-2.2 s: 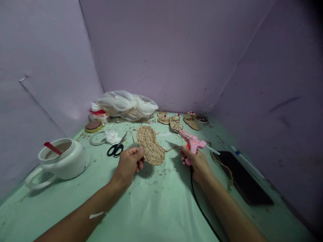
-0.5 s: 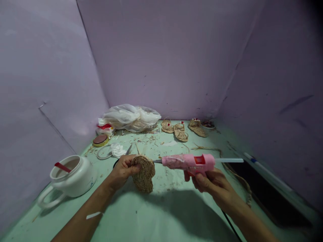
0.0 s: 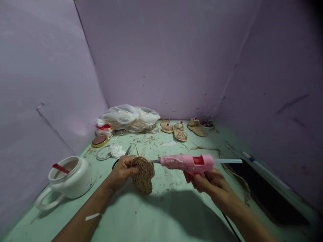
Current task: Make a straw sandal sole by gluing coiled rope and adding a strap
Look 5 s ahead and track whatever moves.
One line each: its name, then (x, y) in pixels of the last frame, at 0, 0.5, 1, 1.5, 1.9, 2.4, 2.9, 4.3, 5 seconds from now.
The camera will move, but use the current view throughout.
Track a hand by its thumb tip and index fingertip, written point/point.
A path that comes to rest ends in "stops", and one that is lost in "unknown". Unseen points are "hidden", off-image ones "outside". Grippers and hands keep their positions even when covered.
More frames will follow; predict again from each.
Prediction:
coiled straw sandal sole: (143, 174) (143, 176) (143, 175) (143, 178) (149, 186) (150, 200) (143, 202) (151, 206) (151, 208)
pink hot glue gun: (189, 164) (189, 164) (188, 163) (196, 154) (209, 141) (199, 141) (200, 147) stops
thin pale straw strip: (136, 149) (136, 149) (136, 149) (136, 149) (136, 149) (136, 149) (132, 155) (157, 180) (153, 184)
left hand: (143, 169)/(148, 168) (143, 169)/(148, 169) (143, 168)/(147, 169) (145, 166)/(147, 166) (154, 171)/(152, 171) (155, 181)/(154, 182) (149, 186)/(151, 184) (159, 188)/(162, 182) (160, 191)/(165, 187)
right hand: (192, 174)/(191, 186) (192, 174)/(193, 186) (191, 173)/(194, 185) (197, 163)/(192, 173) (203, 142)/(208, 147) (197, 146)/(199, 149) (144, 154)/(146, 155) (173, 178)/(178, 180) (168, 180)/(174, 182)

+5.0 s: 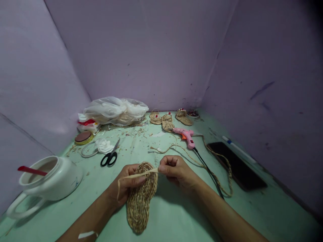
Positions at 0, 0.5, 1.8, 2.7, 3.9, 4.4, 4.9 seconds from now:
coiled straw sandal sole: (141, 196) (141, 191) (141, 187) (145, 200) (142, 194) (143, 192) (143, 203)
thin pale straw strip: (140, 174) (145, 181) (148, 178) (142, 199) (133, 204) (134, 201) hidden
left hand: (149, 179)/(153, 175) (148, 177)/(151, 173) (147, 175)/(149, 169) (150, 174)/(146, 177) (151, 181)/(150, 178) (153, 179)/(149, 180) (144, 181)/(146, 181)
right hand: (156, 168)/(163, 170) (156, 164)/(160, 167) (152, 170)/(150, 170) (143, 180)/(148, 193) (140, 189)/(143, 195) (140, 183)/(143, 190) (163, 185)/(160, 177)

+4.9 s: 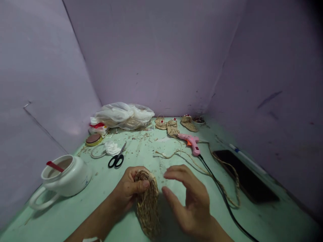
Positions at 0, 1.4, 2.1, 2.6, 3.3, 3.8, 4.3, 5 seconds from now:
coiled straw sandal sole: (148, 203) (149, 205) (149, 204) (138, 204) (151, 206) (150, 204) (148, 203) (151, 201)
thin pale straw strip: hidden hidden hidden (142, 183) (151, 185) (149, 184) (148, 181) (153, 166)
left hand: (151, 183)/(152, 183) (154, 186)/(154, 186) (152, 182)/(152, 182) (136, 180)/(142, 180) (147, 179)/(152, 174) (149, 179)/(152, 172) (148, 178)/(150, 172) (149, 178)/(149, 172)
right hand: (168, 187)/(165, 179) (159, 192)/(161, 179) (155, 190)/(157, 174) (141, 216)/(142, 211) (156, 185)/(154, 182) (154, 192)/(155, 178) (160, 174)/(162, 169) (162, 158)/(163, 161)

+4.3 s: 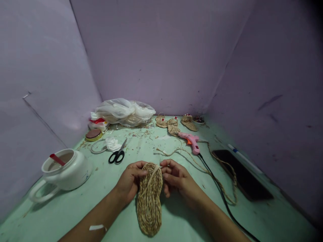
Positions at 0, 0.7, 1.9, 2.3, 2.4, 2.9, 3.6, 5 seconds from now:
coiled straw sandal sole: (150, 198) (152, 196) (146, 197) (150, 183) (150, 182) (156, 166) (159, 170) (157, 187)
thin pale straw strip: (152, 177) (159, 162) (138, 126) (142, 139) (143, 143) stops
left hand: (150, 174)/(152, 169) (151, 174)/(150, 169) (146, 180)/(149, 179) (146, 165)/(146, 161) (147, 164)/(146, 160) (149, 167)/(145, 152) (154, 175)/(153, 162) (155, 172)/(154, 173)
right hand: (163, 171)/(164, 166) (164, 155)/(165, 159) (135, 123)/(135, 128) unknown

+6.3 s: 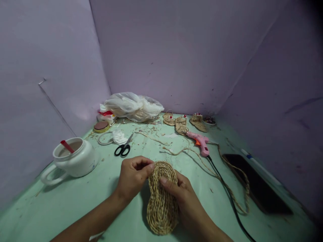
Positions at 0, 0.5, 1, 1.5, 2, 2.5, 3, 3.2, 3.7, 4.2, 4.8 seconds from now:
coiled straw sandal sole: (163, 197) (163, 194) (158, 183) (164, 187) (162, 178) (171, 168) (168, 169) stops
left hand: (156, 166)/(155, 167) (156, 165)/(153, 167) (158, 165)/(155, 167) (165, 172)/(159, 176) (159, 165)/(161, 168) (155, 160)/(154, 175) (160, 167)/(153, 182) (160, 168)/(155, 183) (147, 157)/(145, 168) (162, 172)/(156, 183) (147, 159)/(149, 157)
right hand: (160, 179)/(156, 171) (163, 177)/(157, 170) (169, 177)/(157, 165) (160, 177)/(165, 165) (169, 168)/(175, 159) (166, 169)/(166, 168) (164, 170)/(163, 168) (164, 170)/(164, 169) (162, 175)/(163, 171) (163, 173)/(164, 167) (161, 182)/(163, 168)

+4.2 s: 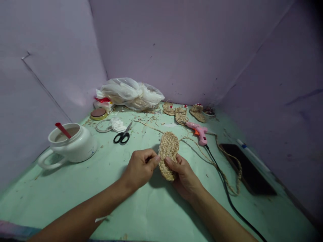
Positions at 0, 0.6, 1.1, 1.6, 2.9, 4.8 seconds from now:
coiled straw sandal sole: (169, 156) (167, 156) (165, 158) (165, 157) (173, 148) (155, 153)
left hand: (162, 158)/(156, 168) (147, 146)/(149, 144) (158, 153)/(153, 164) (150, 158)/(150, 165) (159, 152)/(158, 153) (150, 147)/(147, 146)
right hand: (163, 159)/(164, 153) (162, 167)/(162, 155) (158, 171)/(160, 155) (156, 170)/(160, 154) (165, 158)/(169, 146) unknown

